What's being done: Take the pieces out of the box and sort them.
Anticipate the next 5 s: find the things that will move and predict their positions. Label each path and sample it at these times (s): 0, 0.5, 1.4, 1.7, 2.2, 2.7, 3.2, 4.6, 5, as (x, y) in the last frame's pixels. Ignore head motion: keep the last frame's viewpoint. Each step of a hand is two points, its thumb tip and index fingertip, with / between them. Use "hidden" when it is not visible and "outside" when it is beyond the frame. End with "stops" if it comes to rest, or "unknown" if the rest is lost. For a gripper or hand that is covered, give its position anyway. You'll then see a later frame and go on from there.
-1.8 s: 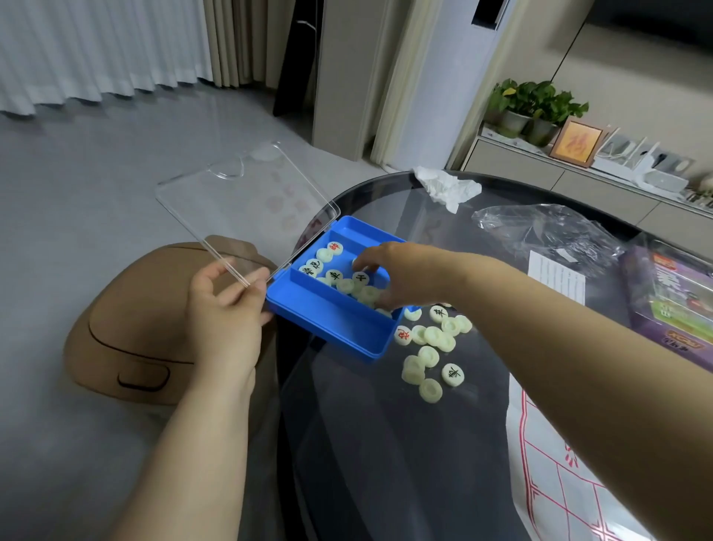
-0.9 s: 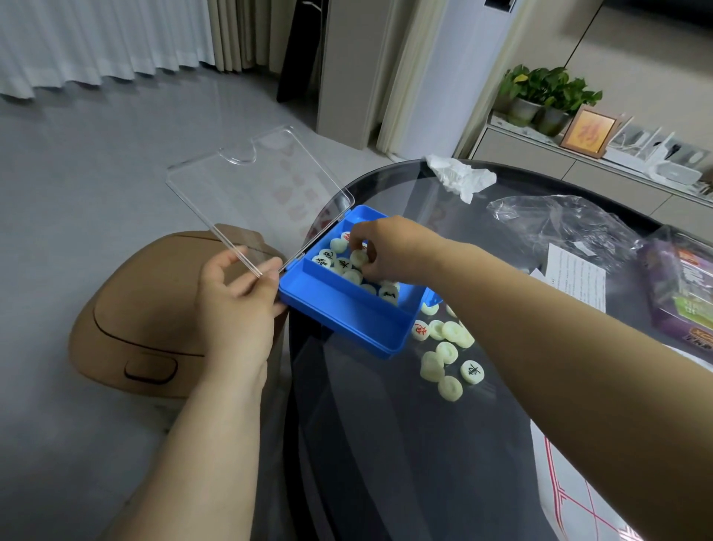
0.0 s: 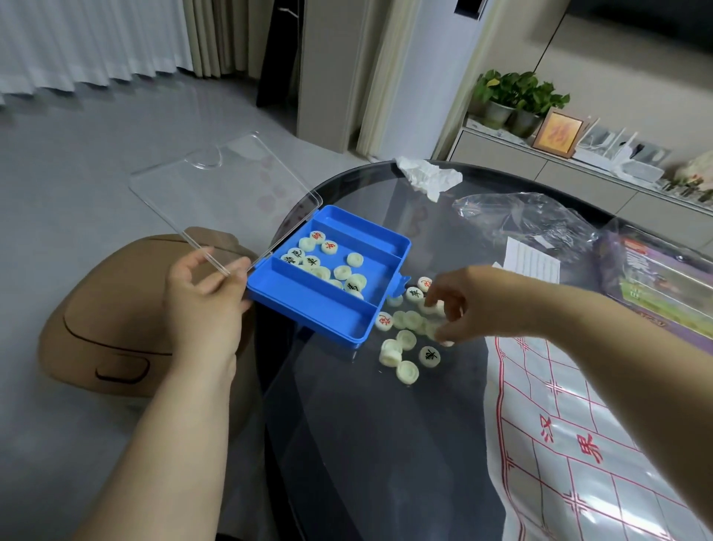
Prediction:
round chess piece with black character: (403, 280) (449, 334) (449, 334) hidden hidden hidden hidden hidden hidden
right hand: (426, 333)/(421, 315) (358, 289)/(331, 272) (363, 258)/(355, 257) (426, 369)/(411, 369) (397, 304)/(375, 277) (315, 277)/(299, 243) (320, 265)/(312, 247) (421, 335)/(409, 312) (360, 288)/(348, 248)

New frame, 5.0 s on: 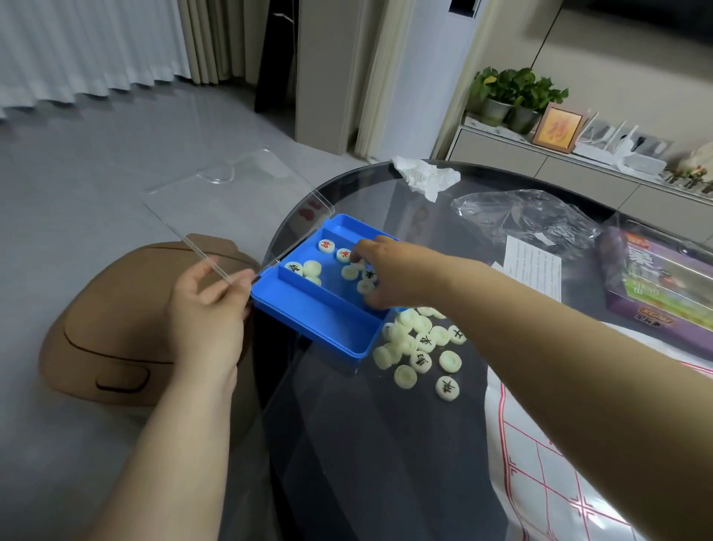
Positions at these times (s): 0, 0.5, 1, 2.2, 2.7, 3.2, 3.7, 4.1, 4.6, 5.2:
right hand: (358, 291)/(345, 252) (333, 279)/(342, 257) (343, 273)/(347, 262) (347, 287)/(336, 260) (328, 287)/(318, 270) (345, 283)/(338, 278) (410, 305)/(404, 294) (324, 289)/(304, 255) (317, 273)/(314, 251) (319, 262)/(320, 254)

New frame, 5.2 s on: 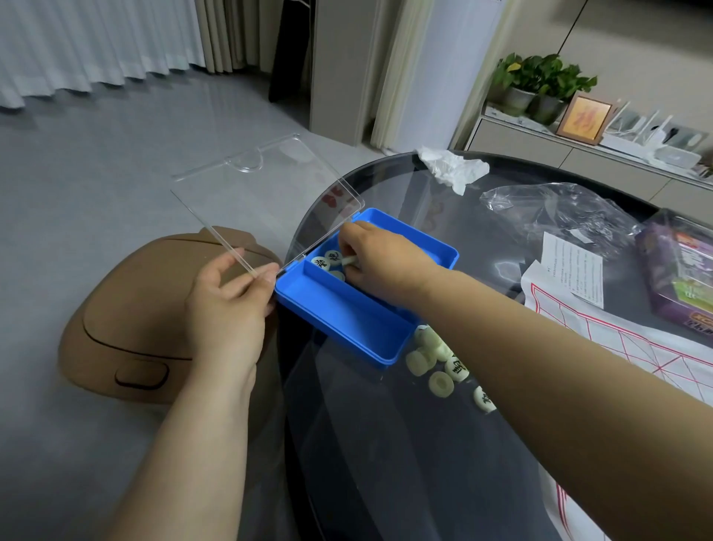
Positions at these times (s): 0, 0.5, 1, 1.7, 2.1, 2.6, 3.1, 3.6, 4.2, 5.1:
round cream chess piece: (350, 260) (376, 243) hidden hidden hidden hidden hidden hidden hidden hidden
small bunch of cream chess pieces: hidden (331, 263) (331, 263) (331, 263) (342, 263) (341, 261) (385, 261) hidden hidden hidden
round chess piece with red character: hidden hidden hidden hidden hidden hidden (328, 266) (328, 266) (332, 266) (365, 263)
right hand: (346, 258)/(348, 250) (367, 243)/(372, 237) (454, 343)/(463, 319) (349, 269)/(309, 254) (341, 276)/(331, 259) (325, 261)/(330, 248) (368, 265)/(360, 258) (457, 325)/(450, 310) (342, 261)/(318, 259) (351, 260)/(344, 223)

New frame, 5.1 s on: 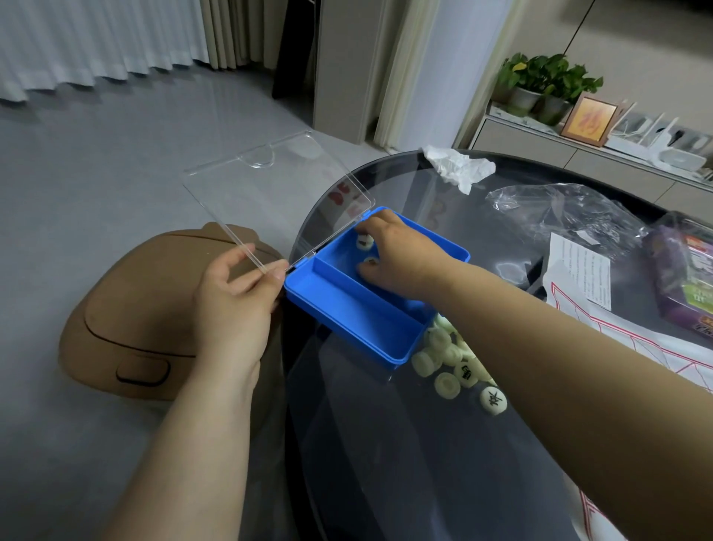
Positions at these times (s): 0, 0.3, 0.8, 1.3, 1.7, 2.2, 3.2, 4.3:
blue plastic box with clear hinged lid: (374, 283) (376, 286) (377, 287) (379, 288) (382, 281) (384, 285) (403, 285) (467, 250)
round chess piece with red character: (365, 241) (383, 265) (394, 275) (406, 286) (416, 295) (416, 295) (416, 295) hidden
left hand: (281, 262)/(259, 237) (281, 260)/(260, 237) (284, 262)/(261, 237) (284, 265)/(263, 241) (287, 263)/(267, 238) (292, 271)/(266, 244) (306, 257)/(273, 239) (423, 240)/(414, 206)
right hand: (357, 258)/(349, 221) (367, 275)/(361, 255) (378, 269)/(374, 263) (394, 268)/(379, 258) (470, 293)/(481, 297) (423, 275)/(415, 257) (501, 357)/(490, 312) (566, 372)/(554, 325)

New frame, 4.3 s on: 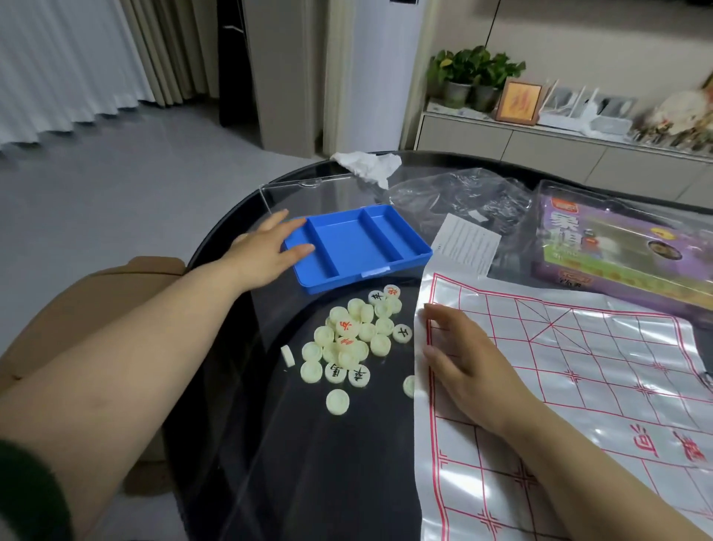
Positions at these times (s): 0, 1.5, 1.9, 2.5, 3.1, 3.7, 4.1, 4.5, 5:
round chess piece with red chariot character: hidden hidden hidden hidden hidden hidden (270, 413) (281, 411) (315, 459)
round chess piece with red horse character: hidden hidden hidden hidden (341, 406) (341, 406) (341, 406) (341, 406) (360, 424)
left hand: (308, 244)/(302, 213) (254, 345)/(250, 303) (239, 365)/(249, 335) (282, 409)/(287, 351) (291, 416)/(303, 407) (321, 383)/(315, 304) (273, 431)/(280, 356) (302, 415)/(285, 390) (319, 489)/(321, 451)
right hand: (418, 339)/(413, 300) (275, 401)/(289, 317) (281, 395)/(297, 314) (276, 422)/(283, 318) (299, 384)/(326, 310) (321, 348)/(332, 290) (346, 354)/(340, 321) (317, 409)/(338, 374) (343, 408)/(356, 433)

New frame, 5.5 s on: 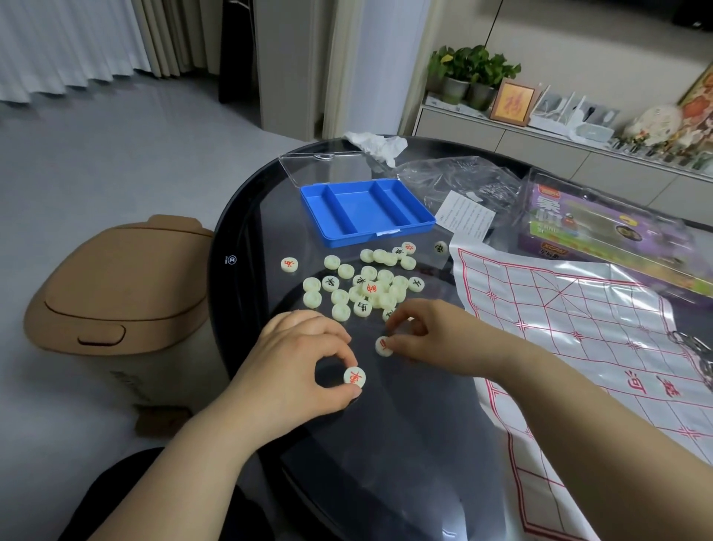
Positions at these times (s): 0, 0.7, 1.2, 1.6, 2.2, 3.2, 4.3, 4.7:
round chess piece with red chariot character: (354, 377) (363, 391) (363, 391) (363, 391) (356, 389) (363, 384) stops
round chess piece with red horse character: (384, 346) (383, 393) stops
round chess piece with red soldier character: (290, 264) (290, 264) (276, 275) (346, 369) stops
round chess piece with red character: (372, 288) (372, 288) (370, 293) (393, 338) (405, 375) stops
round chess piece with black advisor character: (312, 299) (312, 299) (312, 299) (312, 299) (312, 299) (312, 299) (309, 315) (302, 304)
left hand: (364, 396)/(366, 373) (284, 267)/(292, 247) (289, 270)/(298, 247) (372, 378)/(389, 324) (352, 371)/(372, 321) (332, 317)/(336, 290) (310, 334)/(313, 319) (301, 292)/(304, 274)
right hand: (373, 337)/(377, 330) (375, 296)/(370, 272) (363, 278)/(351, 260) (381, 324)/(366, 301) (388, 365)/(377, 346) (377, 341)/(381, 340) (349, 337)/(354, 323) (340, 314)/(343, 316)

